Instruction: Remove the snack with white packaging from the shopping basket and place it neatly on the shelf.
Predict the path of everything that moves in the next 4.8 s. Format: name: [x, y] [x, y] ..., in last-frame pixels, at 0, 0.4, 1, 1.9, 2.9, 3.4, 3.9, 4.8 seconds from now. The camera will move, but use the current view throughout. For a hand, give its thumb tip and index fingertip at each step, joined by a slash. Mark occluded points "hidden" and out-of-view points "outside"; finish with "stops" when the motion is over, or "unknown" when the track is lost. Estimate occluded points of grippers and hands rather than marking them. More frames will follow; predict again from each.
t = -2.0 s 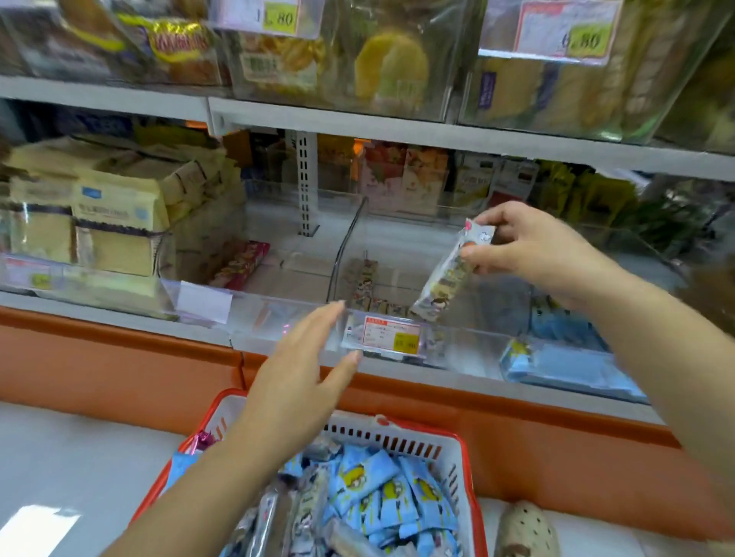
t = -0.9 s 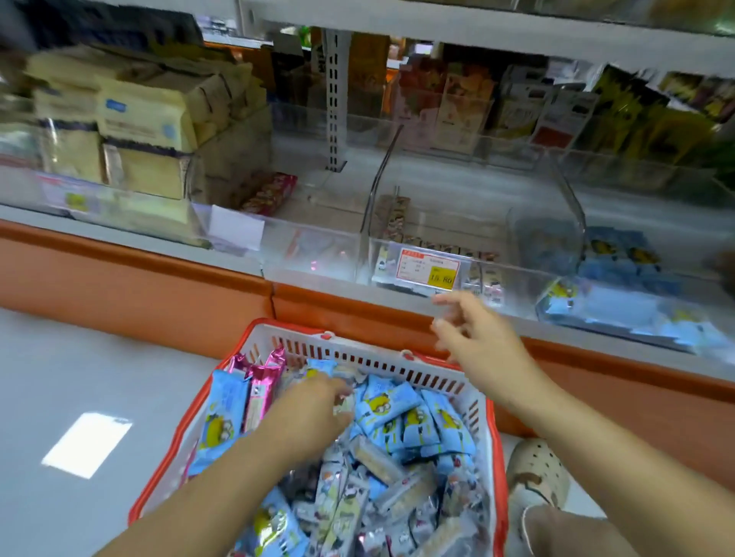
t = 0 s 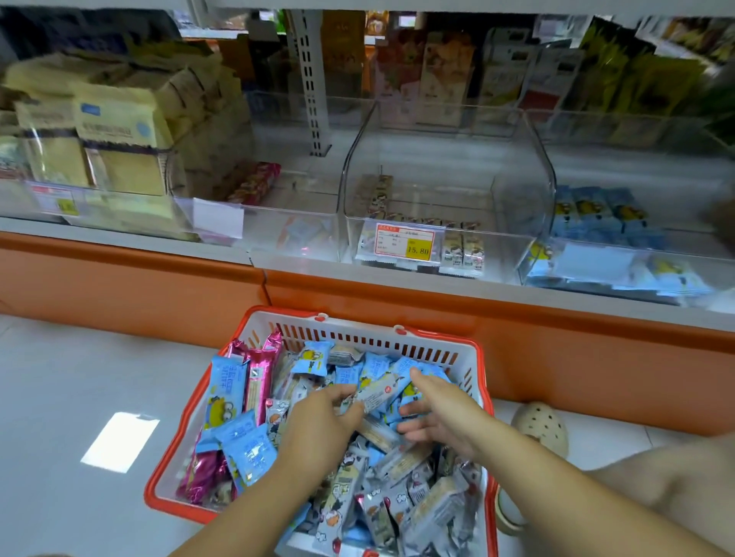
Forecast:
white wrapped snack bar: [380, 390] [413, 322] [487, 208] [497, 240] [496, 252] stops
white wrapped snack bar: [404, 461] hidden hidden hidden [399, 460] [397, 415] [397, 377] [413, 183]
left hand: [361, 400]/[360, 381] [416, 369]/[411, 307] [371, 252]/[334, 188] [367, 265]/[339, 200] [355, 433]/[360, 402] [391, 432]/[395, 399] [390, 399]/[393, 381] [344, 222]/[328, 175]
right hand: [406, 372]/[403, 383] [422, 303]/[429, 296] [486, 196]/[494, 186] [499, 215]/[496, 206] [423, 460]/[413, 432] [407, 384]/[414, 391] [420, 340]/[411, 352] [405, 177]/[413, 177]

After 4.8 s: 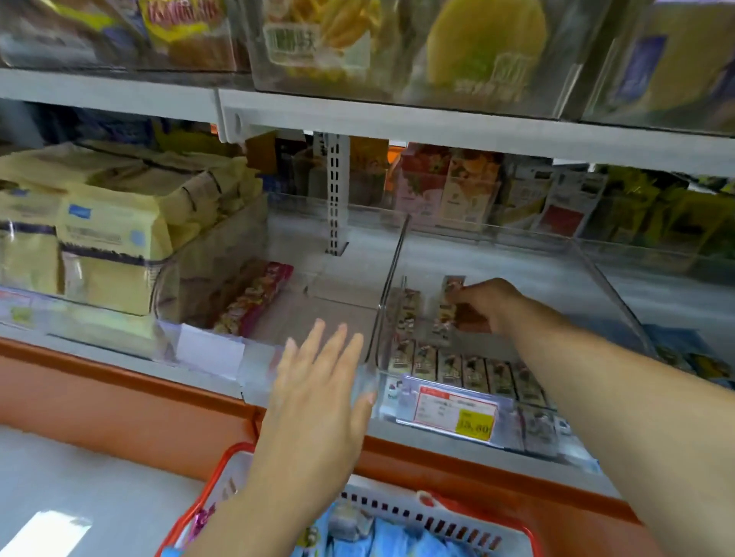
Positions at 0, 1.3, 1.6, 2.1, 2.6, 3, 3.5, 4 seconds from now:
white wrapped snack bar: [448, 308] [426, 321] stops
white wrapped snack bar: hidden outside outside outside [475, 334] [466, 304] [446, 321] [446, 321]
left hand: [375, 377]/[358, 312] outside outside outside [353, 421]/[368, 357] [382, 405]/[360, 327] [365, 430]/[357, 354] outside
right hand: [438, 300]/[446, 298] outside outside outside [478, 358]/[486, 328] [453, 308]/[466, 311] [465, 290]/[469, 282] outside

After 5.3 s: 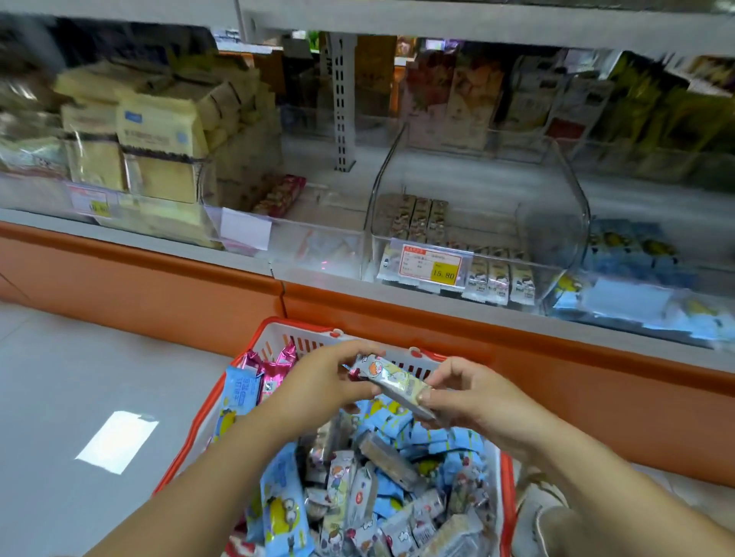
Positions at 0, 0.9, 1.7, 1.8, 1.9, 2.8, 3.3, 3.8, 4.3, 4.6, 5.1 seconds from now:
white wrapped snack bar: [394, 385] [457, 215] stops
white wrapped snack bar: hidden hidden [339, 491] [342, 500] [342, 499] [425, 310] [491, 197] [475, 219] stops
white wrapped snack bar: hidden hidden hidden hidden hidden hidden hidden hidden hidden [377, 538] [391, 451]
left hand: [379, 387]/[389, 345] [367, 249]/[362, 202] [354, 469]/[337, 442] [362, 478]/[345, 444] [362, 472]/[352, 434] [389, 293]/[386, 277] [367, 243]/[349, 199] [353, 266]/[345, 223] [371, 482]/[375, 451] [375, 526]/[371, 493] [382, 410]/[382, 408]
right hand: [418, 405]/[423, 393] [455, 217]/[467, 226] [402, 444]/[394, 431] [402, 453]/[396, 444] [404, 458]/[396, 449] [422, 330]/[421, 294] [488, 203]/[494, 208] [493, 187]/[489, 179] [417, 442]/[403, 435] [412, 469]/[396, 458] [399, 464]/[395, 436]

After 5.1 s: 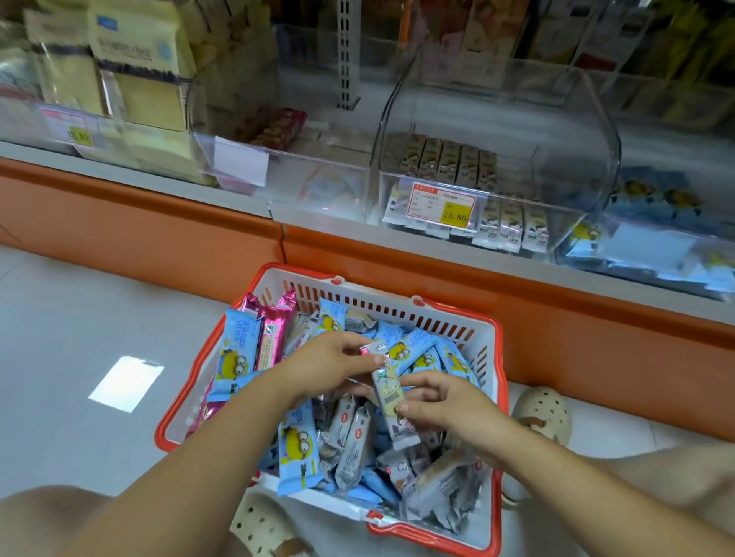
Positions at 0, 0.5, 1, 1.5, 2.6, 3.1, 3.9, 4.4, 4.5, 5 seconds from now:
white wrapped snack bar: [390, 396] [510, 127] [511, 161] [506, 170] stops
white wrapped snack bar: hidden hidden hidden hidden [436, 406] [517, 252] [535, 171] [529, 174] stops
left hand: [384, 358]/[383, 356] [370, 170]/[378, 137] [373, 181]/[364, 137] [363, 211]/[363, 169] [423, 429]/[429, 411] [455, 289]/[465, 255] [415, 182]/[390, 117] [394, 239]/[384, 175] [384, 285]/[383, 235] [381, 443]/[391, 410]
right hand: [399, 409]/[395, 383] [501, 159]/[509, 136] [518, 165]/[524, 171] [522, 109]/[509, 102] [438, 373]/[454, 385] [522, 243]/[521, 208] [537, 147]/[538, 134] [505, 97]/[486, 82] [473, 152]/[453, 136] [425, 465]/[414, 446]

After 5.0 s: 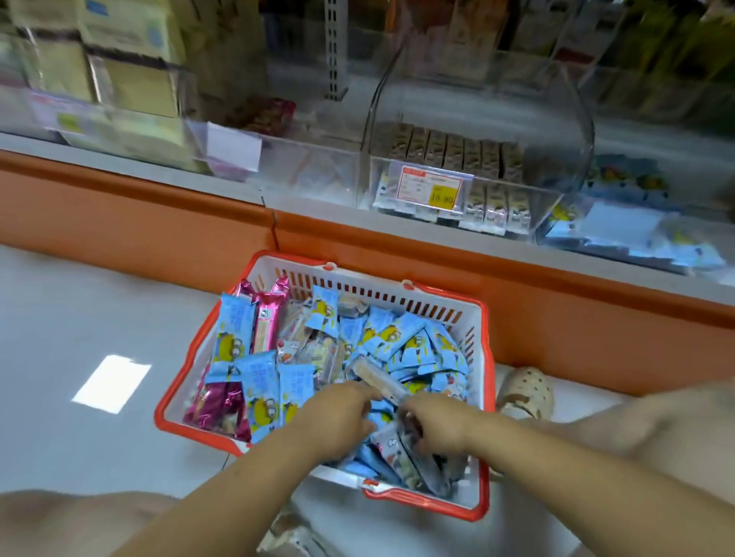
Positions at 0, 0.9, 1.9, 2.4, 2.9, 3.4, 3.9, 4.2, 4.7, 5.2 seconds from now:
white wrapped snack bar: hidden [412, 353] [388, 171] [390, 162] stops
white wrapped snack bar: hidden [402, 423] [402, 423] [402, 423] [397, 429] [413, 372] [406, 351] [421, 212] [414, 162] [414, 157]
left hand: [376, 419]/[384, 389] [402, 370]/[409, 355] [351, 170]/[347, 122] [374, 355]/[381, 329] [375, 435]/[371, 420] [399, 385]/[402, 372] [387, 354]/[405, 359] [388, 231]/[400, 229] [359, 175]/[346, 127] [354, 246]/[360, 220]
right hand: [417, 439]/[406, 422] [416, 340]/[416, 305] [391, 161]/[404, 165] [417, 276]/[412, 273] [418, 416]/[408, 403] [415, 333]/[422, 355] [420, 330]/[417, 327] [426, 205]/[436, 161] [411, 168]/[426, 171] [435, 121]/[432, 111]

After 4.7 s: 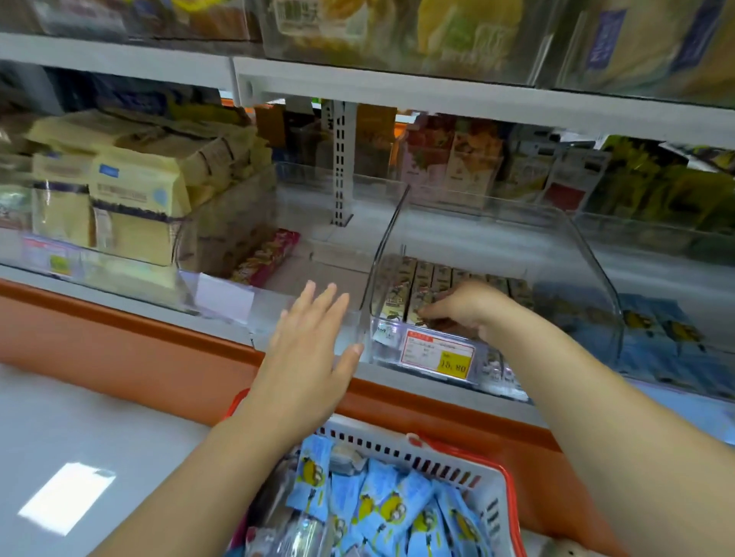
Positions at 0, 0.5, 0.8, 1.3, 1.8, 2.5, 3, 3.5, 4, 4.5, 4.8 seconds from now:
white wrapped snack bar: outside outside outside outside outside [490, 278] [442, 311] stops
left hand: [358, 336]/[345, 283] [349, 424]/[358, 387] outside/[374, 542] outside/[370, 532] [386, 533]/[388, 505] [385, 329]/[370, 275] [371, 350]/[361, 285] [384, 551]/[393, 494] outside outside outside
right hand: [416, 316]/[432, 315] [443, 297]/[439, 285] [426, 517]/[414, 506] outside outside [487, 281]/[490, 265] [437, 322]/[454, 325] [448, 494]/[437, 478] outside outside outside/[452, 532]

